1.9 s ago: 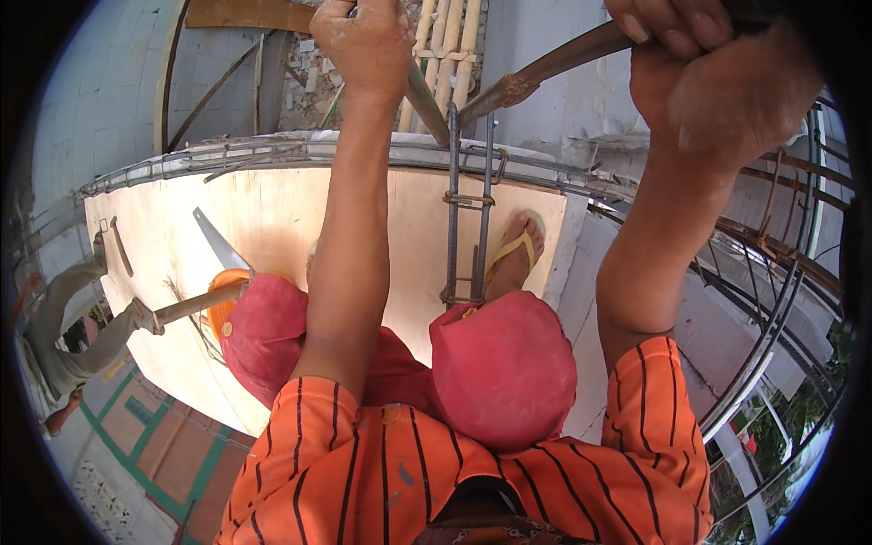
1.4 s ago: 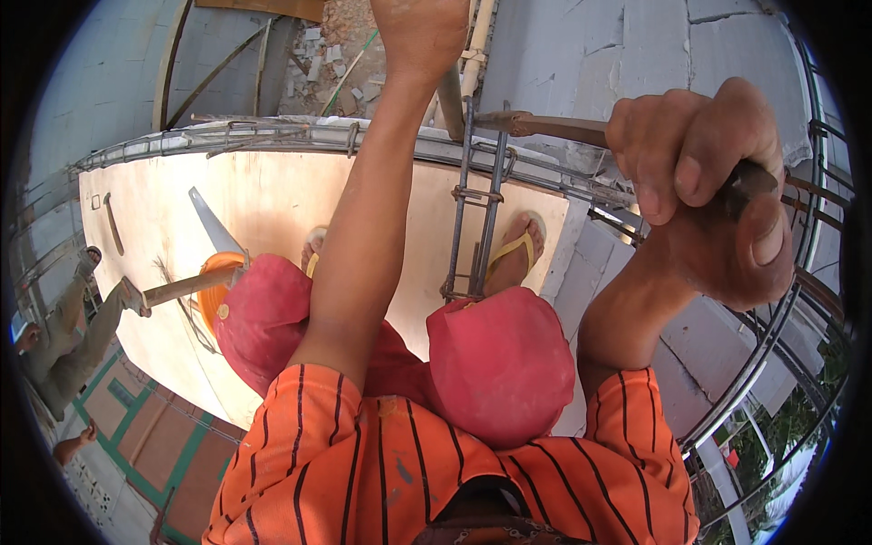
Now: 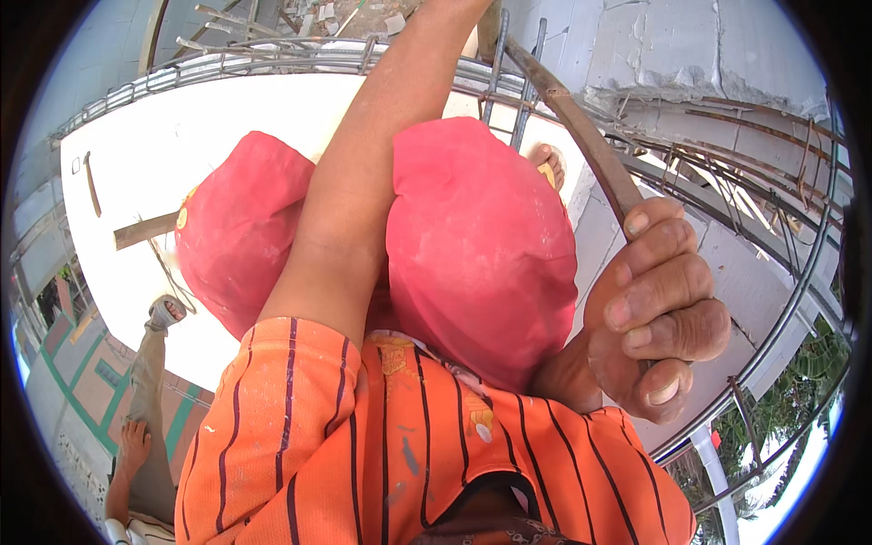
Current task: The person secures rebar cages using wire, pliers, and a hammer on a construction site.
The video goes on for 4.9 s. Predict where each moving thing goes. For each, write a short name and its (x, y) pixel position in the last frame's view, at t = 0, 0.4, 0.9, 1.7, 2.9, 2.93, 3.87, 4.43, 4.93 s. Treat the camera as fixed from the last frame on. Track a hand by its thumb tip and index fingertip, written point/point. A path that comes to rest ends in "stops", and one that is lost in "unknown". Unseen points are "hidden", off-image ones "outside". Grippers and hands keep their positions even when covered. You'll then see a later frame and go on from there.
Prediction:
rusty rebar bending bar: (589, 139) (602, 97) hidden (276, 118) (292, 154) stops
short gray metal pipe: (486, 30) (417, 32) (296, 58) (238, 179) (242, 168) stops
long rebar cage: (510, 102) (510, 102) (510, 102) (510, 102) (406, 248) (405, 248) (423, 279) (428, 271) (425, 310)

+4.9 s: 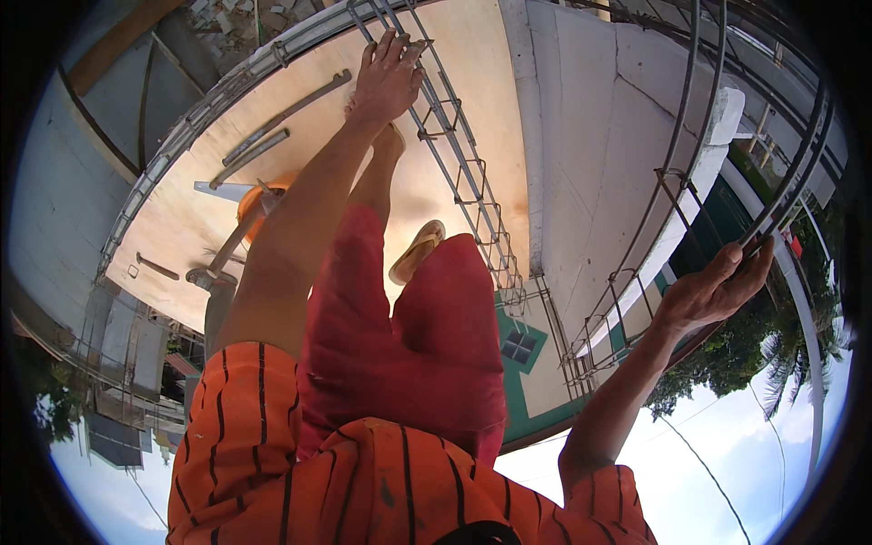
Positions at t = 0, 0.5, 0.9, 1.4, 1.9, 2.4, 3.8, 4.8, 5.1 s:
long rebar cage: (466, 170) (479, 192) (479, 192) (479, 192) (479, 192) (479, 192) (479, 192) (489, 220) (484, 198)
left hand: (411, 65)/(403, 33) (399, 101)/(396, 81) (374, 240)/(368, 224) (372, 247)/(370, 230) (379, 234)/(375, 214) (413, 277)/(412, 262) (488, 313)/(498, 308) (491, 260)/(519, 248) (471, 220)/(511, 223)

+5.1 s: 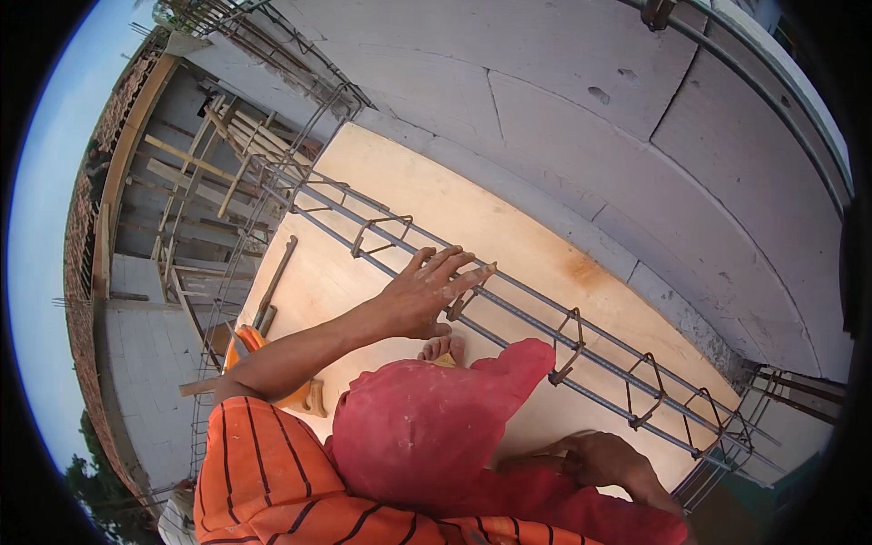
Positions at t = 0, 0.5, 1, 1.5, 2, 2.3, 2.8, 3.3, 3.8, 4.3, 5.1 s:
long rebar cage: (504, 308) (512, 295) (528, 254) (557, 189) (578, 239) (560, 237) (551, 252) (551, 234) (558, 238) (544, 243) (555, 235)
left hand: (443, 321)/(486, 268) (446, 297)/(482, 271) (442, 255)/(485, 230) (446, 171)/(486, 139) (431, 171)/(472, 150) (425, 160)/(452, 142) (426, 155)/(434, 141) (445, 155)/(455, 142) (448, 168)/(461, 153) (450, 155)/(464, 142) (431, 168)/(456, 152)
right hand: (561, 465)/(560, 450) (660, 428)/(678, 370) (694, 402)/(702, 359) (710, 340)/(714, 281) (671, 320)/(669, 268) (668, 322)/(662, 268) (673, 330)/(664, 277) (676, 328)/(673, 282) (686, 326)/(683, 284) (684, 332)/(681, 284) (687, 323)/(683, 277)

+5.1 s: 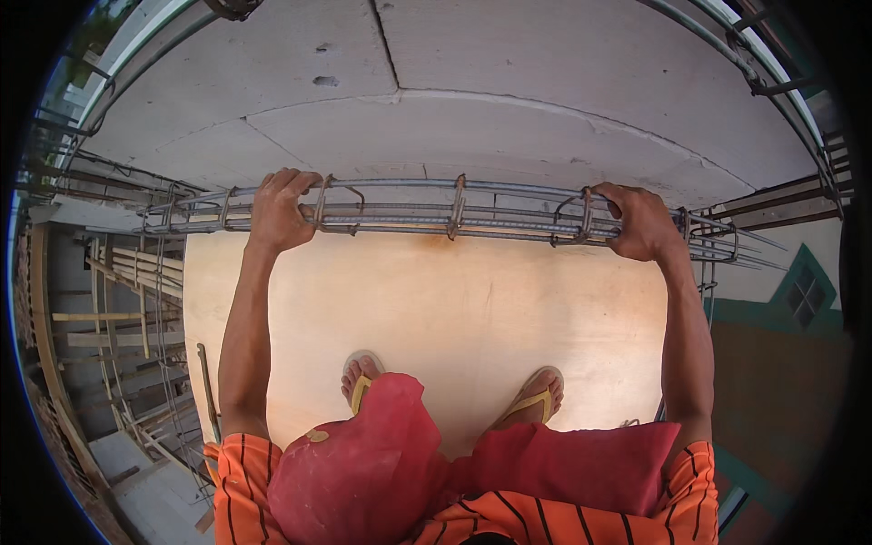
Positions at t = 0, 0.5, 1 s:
long rebar cage: (454, 207) (423, 210) (469, 214)
left hand: (300, 207)/(317, 179) (338, 210)/(355, 178) (289, 213)/(304, 187)
right hand: (623, 239)/(599, 196) (635, 240)/(619, 207) (620, 247)/(597, 200)

